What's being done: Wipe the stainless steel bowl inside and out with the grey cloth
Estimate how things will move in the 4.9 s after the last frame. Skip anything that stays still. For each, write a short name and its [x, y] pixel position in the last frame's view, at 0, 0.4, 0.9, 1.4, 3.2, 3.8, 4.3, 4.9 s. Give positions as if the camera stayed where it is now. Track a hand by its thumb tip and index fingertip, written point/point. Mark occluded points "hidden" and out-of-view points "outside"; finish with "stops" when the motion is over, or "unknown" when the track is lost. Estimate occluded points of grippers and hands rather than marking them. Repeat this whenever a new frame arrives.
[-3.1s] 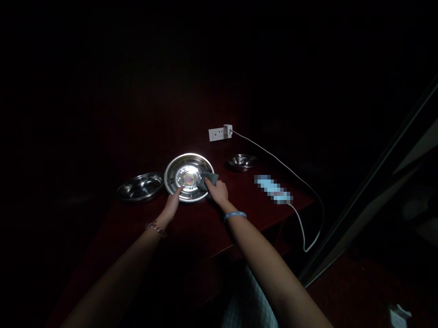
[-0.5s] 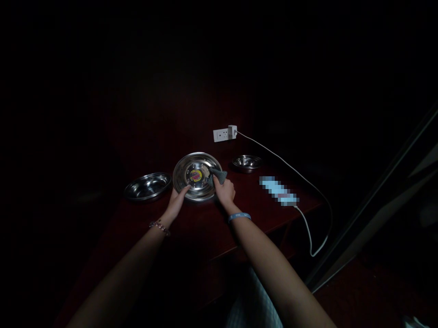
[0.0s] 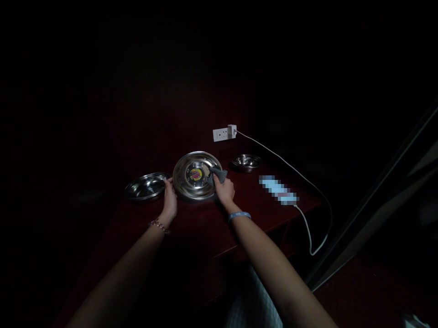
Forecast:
stainless steel bowl with sticker: [198, 176] [197, 177] [195, 178] [194, 179] [195, 180] [195, 181] [198, 186] [199, 186]
grey cloth: [218, 175] [217, 175] [215, 177] [215, 177] [215, 178] [216, 178] [219, 175] [215, 167]
right hand: [214, 175]/[215, 180] [212, 175]/[214, 180] [211, 175]/[213, 181] [211, 176]/[213, 182] [211, 176]/[213, 182] [210, 176]/[214, 184] [215, 175]/[222, 173] [215, 176]/[211, 164]

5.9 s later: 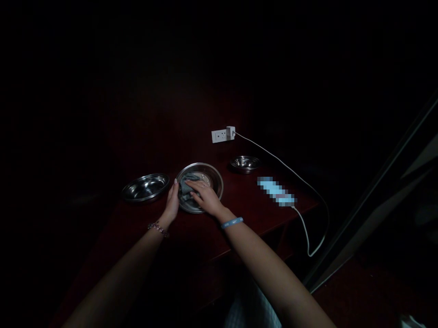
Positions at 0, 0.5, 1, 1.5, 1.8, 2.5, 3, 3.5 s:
grey cloth: [188, 185] [192, 198] [202, 187] [200, 193] [195, 200] [188, 201] [191, 202] [194, 200]
right hand: [190, 192]/[183, 182] [191, 199]/[190, 196] [199, 190]/[200, 185] [198, 193]/[198, 193] [195, 196]/[190, 196] [191, 201]/[183, 192] [192, 198]/[186, 198] [194, 197]/[189, 198]

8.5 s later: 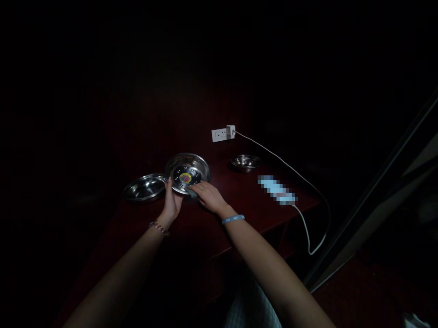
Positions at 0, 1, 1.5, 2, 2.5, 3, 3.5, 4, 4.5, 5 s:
stainless steel bowl with sticker: [188, 175] [197, 187] [197, 189] [196, 189] [193, 189] [193, 189] [191, 188] [195, 186] stops
grey cloth: [194, 191] [214, 174] [218, 174] [222, 173] [206, 183] [206, 181] [204, 175] [203, 171] [175, 184] [183, 178]
right hand: [196, 195]/[185, 189] [211, 169]/[207, 174] unknown

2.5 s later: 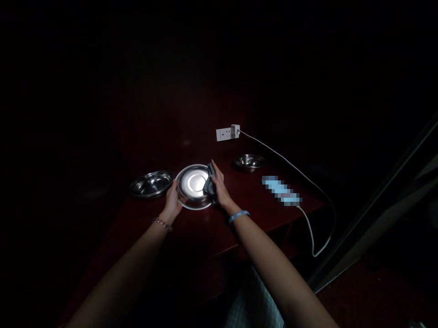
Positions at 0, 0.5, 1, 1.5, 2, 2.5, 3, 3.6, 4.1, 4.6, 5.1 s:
grey cloth: [210, 181] [210, 179] [208, 174] [208, 169] [180, 182] [188, 175] [207, 174] [204, 170] [181, 183] [193, 172] [203, 171]
right hand: [211, 174]/[210, 161] [209, 175]/[210, 171] [205, 176]/[206, 164] [201, 181]/[203, 164] [184, 203]/[173, 189] [188, 194]/[180, 179] [206, 178]/[204, 163] [202, 182]/[199, 165] [189, 202]/[174, 195] [191, 192]/[182, 179] [202, 182]/[197, 168]

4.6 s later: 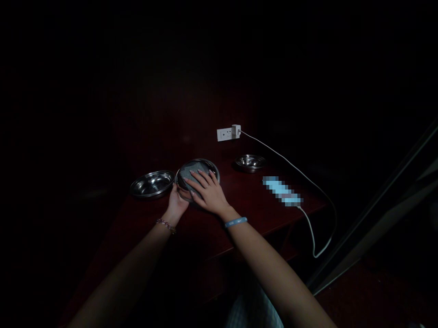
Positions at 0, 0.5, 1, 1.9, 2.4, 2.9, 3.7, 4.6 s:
grey cloth: [194, 172] [204, 171] [213, 170] [219, 176] [217, 178] stops
right hand: [191, 192]/[183, 179] [203, 182]/[198, 168] [215, 174]/[212, 161] [219, 170]/[214, 170] [220, 169]/[213, 170] [223, 168]/[214, 170] [216, 171]/[213, 176] [216, 168]/[211, 179]

